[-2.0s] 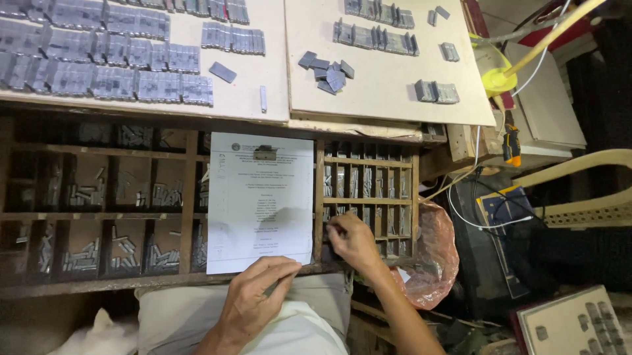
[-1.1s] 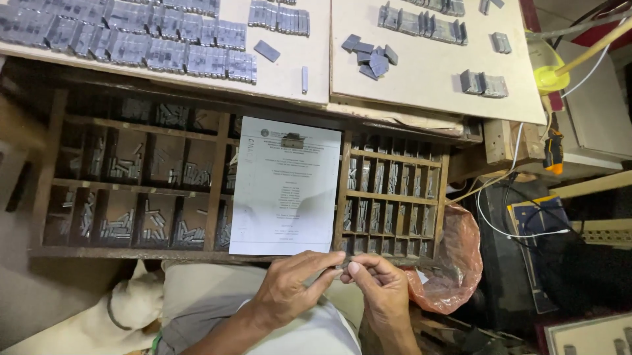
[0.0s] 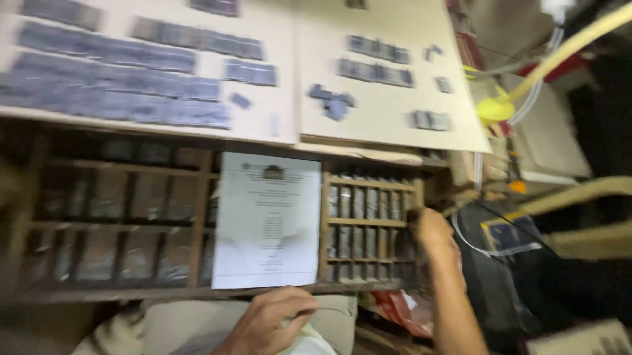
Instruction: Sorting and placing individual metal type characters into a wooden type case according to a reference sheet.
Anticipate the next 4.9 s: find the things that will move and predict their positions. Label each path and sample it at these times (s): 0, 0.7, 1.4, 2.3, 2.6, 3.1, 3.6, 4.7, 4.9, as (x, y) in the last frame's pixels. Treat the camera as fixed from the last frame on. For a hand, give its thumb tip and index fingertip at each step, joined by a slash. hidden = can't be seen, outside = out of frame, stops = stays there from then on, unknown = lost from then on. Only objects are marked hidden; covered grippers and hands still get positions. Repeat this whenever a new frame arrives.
small stack of metal type: (288, 319) (283, 311) (286, 315) (289, 312) (303, 297) (324, 305) (290, 314) (285, 311) (296, 307)
small metal type piece: hidden hidden (383, 256) (372, 257) (370, 268) (329, 304) hidden hidden hidden
small metal type piece: hidden hidden hidden hidden hidden hidden hidden (390, 269) (384, 279)
left hand: (310, 317)/(321, 303) (305, 308)/(313, 294) (311, 310)/(319, 295) (314, 307)/(320, 293) (315, 301)/(318, 282) (326, 312)/(330, 291) (314, 311)/(323, 290) (311, 302)/(316, 294) (314, 305)/(318, 294)
right hand: (413, 227)/(412, 222) (425, 226)/(413, 216) (388, 254)/(386, 249) (378, 263)/(377, 258) (372, 275)/(368, 269) (338, 304)/(329, 305) (419, 268)/(412, 253) (395, 273)/(396, 266) (389, 285)/(387, 276)

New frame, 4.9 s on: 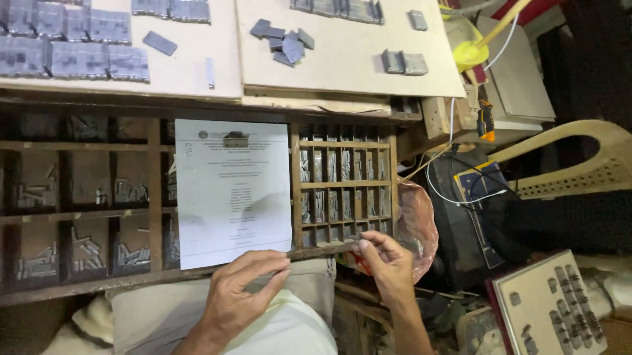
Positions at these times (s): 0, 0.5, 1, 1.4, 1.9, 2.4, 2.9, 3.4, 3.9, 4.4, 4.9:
small stack of metal type: (267, 278) (294, 270) (299, 281) (261, 289) (285, 265) (285, 272) (286, 275) (294, 277) (302, 282) (299, 282) hidden
small metal type piece: (357, 239) (346, 258) (306, 279) hidden hidden hidden hidden hidden hidden hidden hidden
small metal type piece: hidden hidden hidden hidden hidden (356, 223) (332, 262) (326, 270) hidden hidden hidden
left hand: (286, 274)/(289, 262) (300, 276)/(299, 258) (302, 290)/(309, 268) (285, 285)/(296, 268) (288, 272)/(292, 254) (292, 279)/(288, 254) (295, 280)/(294, 265) (303, 284)/(302, 269) (305, 289)/(307, 266) (301, 287)/(304, 265) (289, 288)/(299, 267)
right hand: (363, 244)/(361, 235) (353, 260)/(347, 259) (309, 274)/(307, 278) (370, 214)/(371, 212) (364, 211)/(361, 206) (359, 227)/(356, 228) (340, 266)/(337, 258) (331, 275)/(326, 270) (310, 281)/(303, 270) (316, 281)/(306, 264) (334, 232)/(329, 224)

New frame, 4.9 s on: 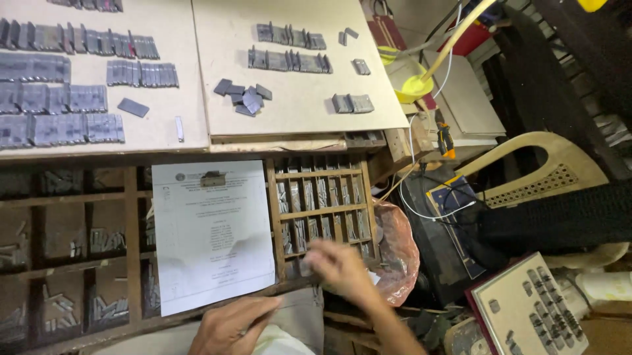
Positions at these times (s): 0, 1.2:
left hand: (270, 321)/(279, 299) (260, 308)/(263, 292)
right hand: (312, 260)/(307, 252) (337, 200)/(337, 199)

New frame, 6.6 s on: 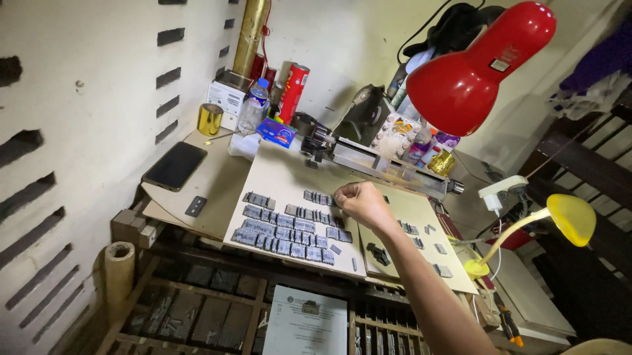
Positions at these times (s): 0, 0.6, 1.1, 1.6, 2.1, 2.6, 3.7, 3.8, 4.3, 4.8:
left hand: (259, 352)/(265, 337) outside outside (189, 328)/(191, 333) (213, 325)/(211, 319) (202, 321)/(204, 316) outside outside outside outside
right hand: (336, 202)/(332, 201) (360, 210)/(355, 199) outside outside outside outside outside outside outside outside

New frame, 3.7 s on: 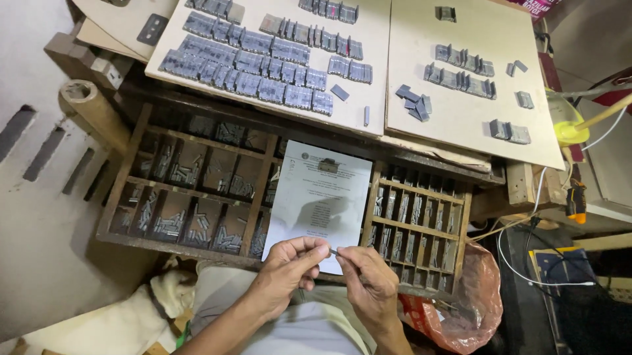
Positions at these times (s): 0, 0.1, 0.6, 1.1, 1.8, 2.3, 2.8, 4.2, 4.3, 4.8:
thin metal type piece: (333, 251) (334, 252) (338, 256) (345, 259) (346, 273) (343, 273) hidden hidden hidden hidden
left hand: (328, 249)/(330, 248) (329, 251)/(332, 249) (331, 259)/(334, 257) (326, 257)/(334, 251) (343, 281)/(345, 257) (337, 277)/(343, 264) (316, 297)/(336, 263) (341, 285)/(352, 270) stops
right hand: (338, 261)/(339, 249) (340, 261)/(340, 252) (345, 265)/(340, 257) (354, 264)/(346, 267) (354, 280)/(345, 273) (350, 279)/(344, 286) (438, 260)/(435, 256) (381, 278)/(379, 268) stops

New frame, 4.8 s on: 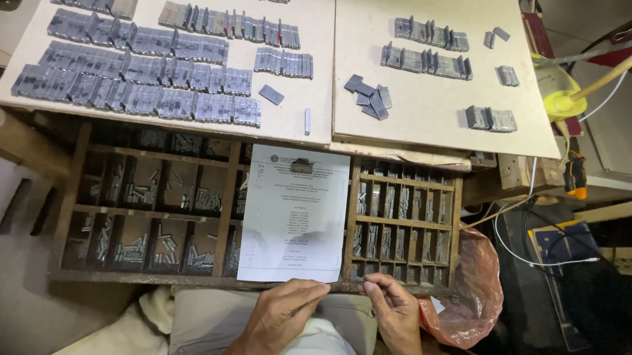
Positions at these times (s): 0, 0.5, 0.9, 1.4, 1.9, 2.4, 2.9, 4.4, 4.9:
small metal type piece: (361, 283) (360, 278) (359, 279) (370, 280) (362, 287) (341, 304) hidden hidden hidden
left hand: (321, 301)/(329, 285) (323, 302)/(330, 287) (321, 305)/(330, 288) (323, 300)/(325, 282) (331, 304)/(332, 285) (328, 326)/(340, 302) (326, 314)/(343, 305) (338, 319)/(344, 298) (334, 319)/(348, 311)
right hand: (369, 287)/(366, 277) (369, 283)/(365, 275) (367, 284)/(363, 276) (374, 287)/(375, 273) (373, 294)/(370, 285) (341, 311)/(337, 297) (364, 299)/(362, 274) (352, 313)/(347, 304) (349, 321)/(342, 311)

